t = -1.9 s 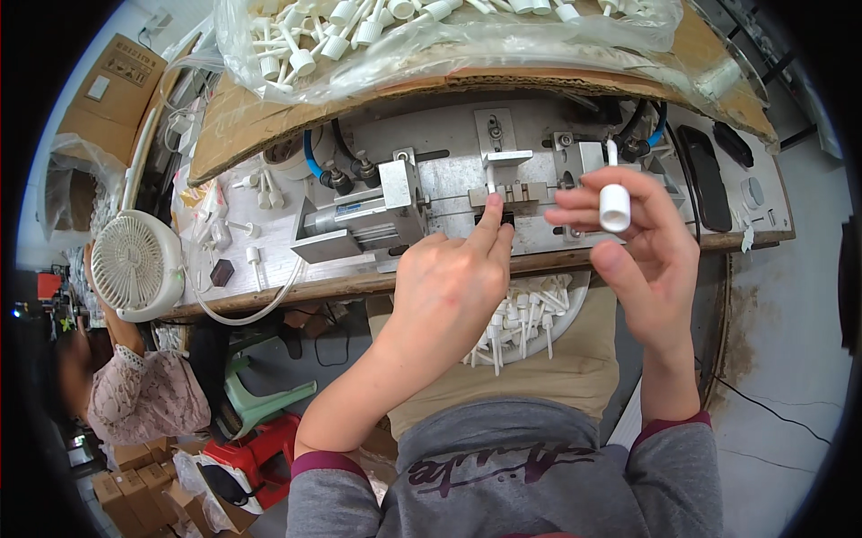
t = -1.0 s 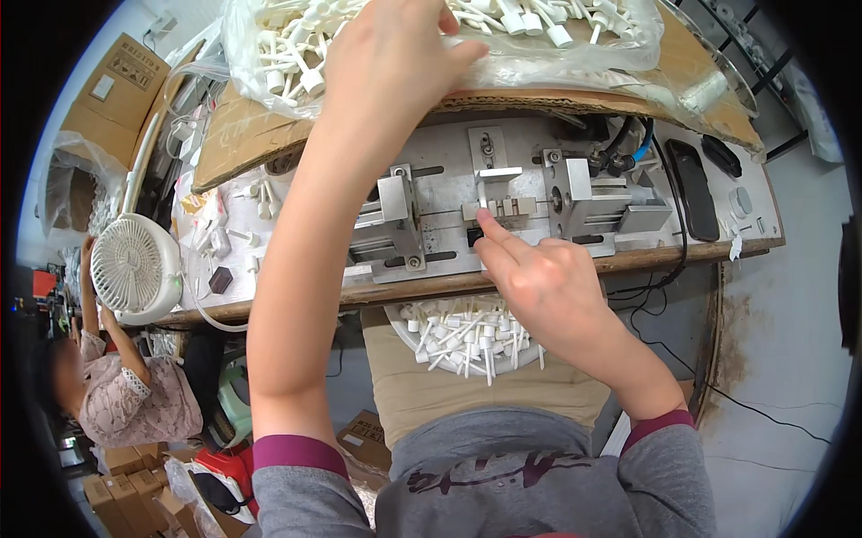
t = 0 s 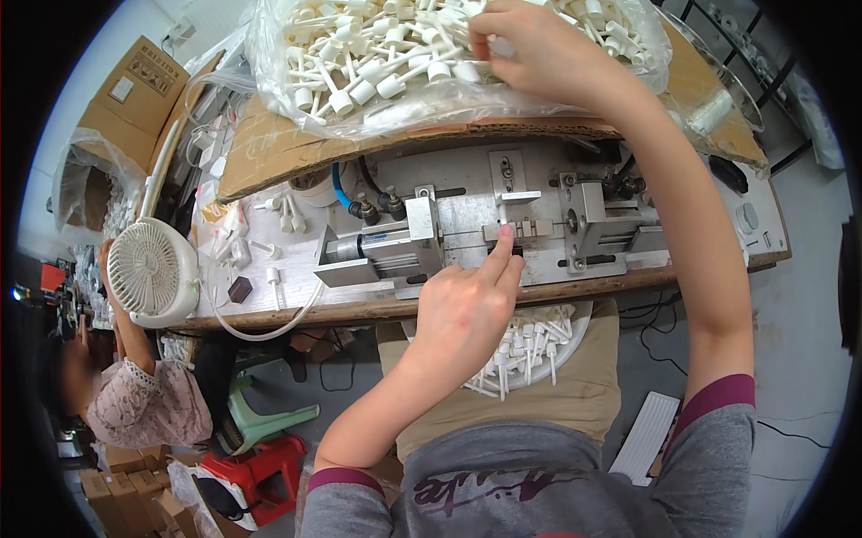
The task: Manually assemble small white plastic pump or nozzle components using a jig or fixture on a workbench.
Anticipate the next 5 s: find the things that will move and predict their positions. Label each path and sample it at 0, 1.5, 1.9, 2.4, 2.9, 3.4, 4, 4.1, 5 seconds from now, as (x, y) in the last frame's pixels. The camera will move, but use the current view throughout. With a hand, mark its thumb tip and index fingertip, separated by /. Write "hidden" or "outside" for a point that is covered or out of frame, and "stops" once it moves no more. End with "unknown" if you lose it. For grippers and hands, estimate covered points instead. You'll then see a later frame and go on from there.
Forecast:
white plastic stem with cap: (500, 47) (500, 216) (508, 264) hidden hidden hidden hidden hidden hidden
white plastic stem with cap: hidden hidden (410, 116) (512, 264) (504, 219) hidden hidden hidden hidden
white plastic stem with cap: hidden hidden (403, 123) (423, 252) (458, 238) (496, 253) (506, 248) hidden hidden
white plastic stem with cap: hidden hidden hidden hidden hidden (507, 59) (556, 160) (528, 241) (506, 252)
white plastic stem with cap: hidden hidden hidden hidden hidden hidden (599, 175) (555, 271) (556, 250)
left hand: (508, 289)/(510, 265) (377, 54)/(356, 50) (453, 120)/(488, 136) (453, 250)/(465, 211) (466, 293)/(454, 211) (499, 305)/(498, 278) (522, 296)/(511, 239) (527, 295)/(502, 219) (509, 252)/(506, 218)
right hand: (500, 59)/(487, 49) (514, 291)/(510, 270) (507, 291)/(504, 252) (517, 309)/(522, 280) (520, 294)/(519, 278) (547, 63)/(520, 37) (560, 167)/(554, 135) (544, 249)/(534, 211) (551, 290)/(560, 262)

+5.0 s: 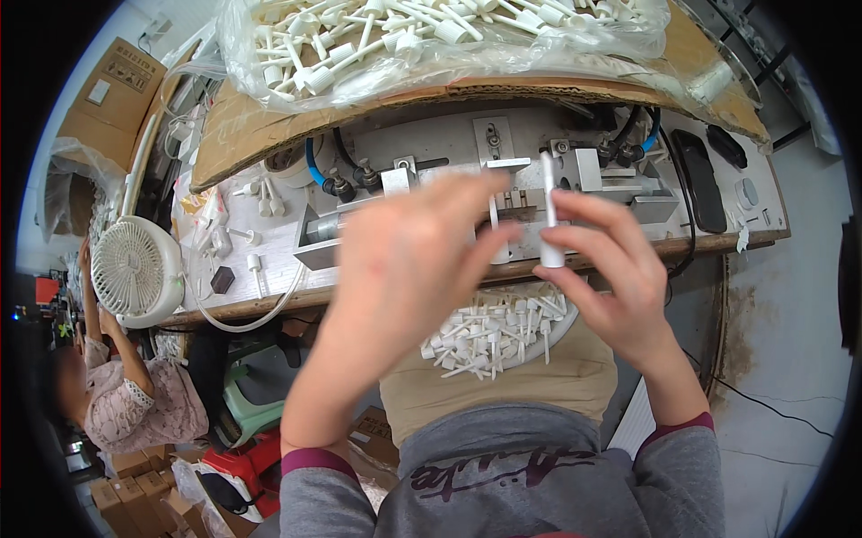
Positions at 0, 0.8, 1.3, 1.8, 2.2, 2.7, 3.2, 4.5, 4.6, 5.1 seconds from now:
white plastic stem with cap: (551, 222) (494, 235) hidden hidden hidden hidden hidden hidden hidden hidden
white plastic stem with cap: hidden (469, 57) (487, 205) (490, 190) (499, 216) hidden hidden hidden hidden hidden
white plastic stem with cap: hidden hidden hidden (550, 20) outside (649, 65) (537, 241) hidden hidden hidden
white plastic stem with cap: hidden hidden hidden hidden hidden hidden (500, 236) (512, 244) (507, 226) (491, 203)
white plastic stem with cap: hidden hidden hidden hidden hidden hidden (484, 234) (421, 260) (393, 259) (403, 257)
white plastic stem with cap: hidden hidden hidden hidden hidden hidden (473, 270) (420, 305) (397, 303) (420, 306)
left hand: (499, 225)/(494, 188) (471, 69)/(471, 32) (492, 272)/(496, 248) (495, 264)/(499, 240) (509, 286)/(510, 253) (530, 264)/(506, 168) (496, 249)/(522, 232) (451, 265)/(466, 227) (429, 260)/(441, 223) (334, 256)/(424, 209)
right hand: (546, 267)/(555, 235) (497, 257)/(518, 226) (511, 20)/(558, 12) (520, 22)/outside outside (593, 48)/(581, 18) (529, 288)/(518, 243) (516, 301)/(513, 273) (518, 278)/(518, 254) (509, 276)/(506, 254)

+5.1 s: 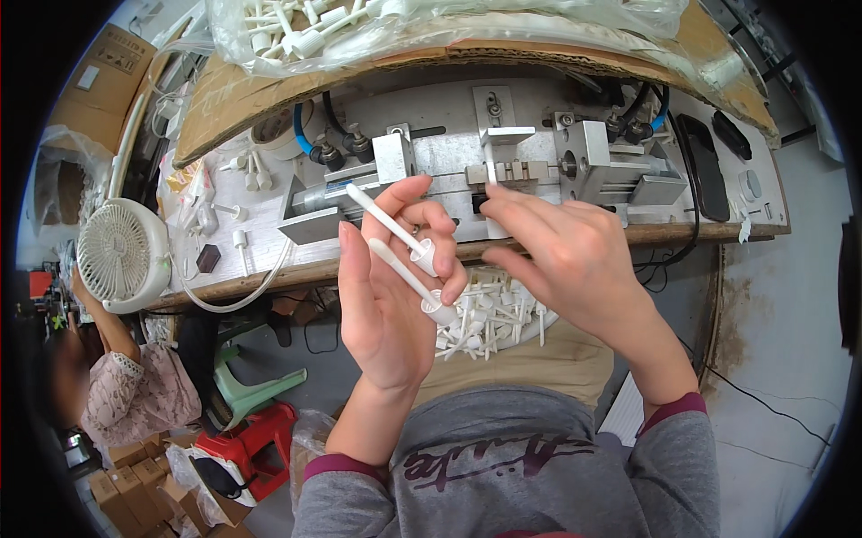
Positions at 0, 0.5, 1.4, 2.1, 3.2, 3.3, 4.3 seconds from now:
white plastic stem with cap: (396, 229) (422, 237) (423, 253) (486, 293) (495, 159) (487, 160) (494, 162)
white plastic stem with cap: (414, 282) (500, 225) (483, 212) hidden hidden hidden hidden
left hand: (320, 227)/(419, 178) (470, 258)/(430, 176) (459, 310)/(427, 262) (499, 348)/(489, 311) (491, 241)/(493, 216) (490, 241)/(491, 215) (496, 246)/(499, 217)
right hand: (509, 253)/(506, 229) (510, 283)/(498, 248) (614, 511)/(596, 504) (771, 462)/(724, 520) outside outside outside

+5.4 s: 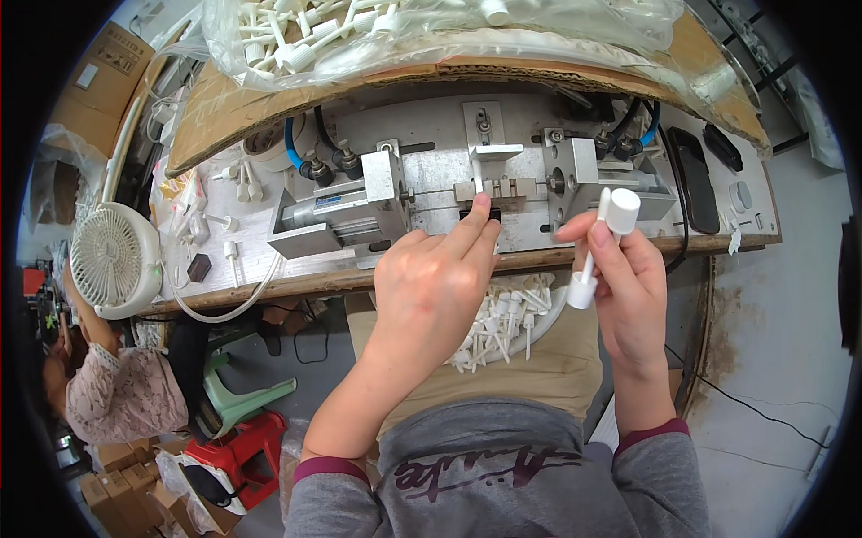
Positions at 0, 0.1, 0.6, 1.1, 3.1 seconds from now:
white plastic stem with cap: (590, 262) (569, 253) (479, 189) (494, 210) hidden
white plastic stem with cap: (620, 221) (631, 228) (612, 235) (626, 287) (474, 227)
left hand: (484, 263)/(488, 227) (508, 280)/(514, 238) (482, 265)/(488, 237) (534, 377)/(512, 341) unknown
right hand: (597, 228)/(566, 236) (592, 233)/(562, 234) (637, 223)/(583, 250) (586, 291)/(590, 266) (484, 270)/(491, 266)

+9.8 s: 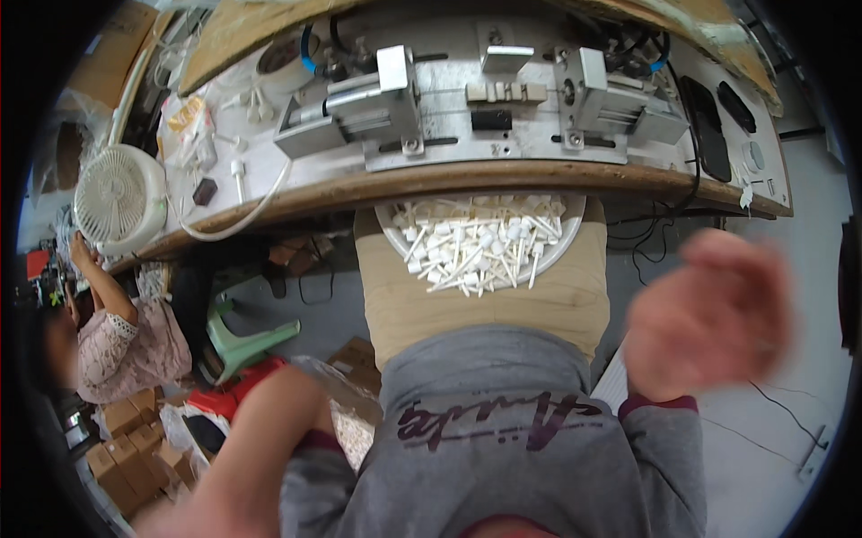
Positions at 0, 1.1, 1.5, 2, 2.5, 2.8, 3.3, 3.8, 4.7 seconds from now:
white plastic stem with cap: hidden hidden hidden hidden hidden outside (487, 98) (486, 89) (487, 155)
white plastic stem with cap: hidden hidden hidden hidden hidden outside outside outside (496, 114)

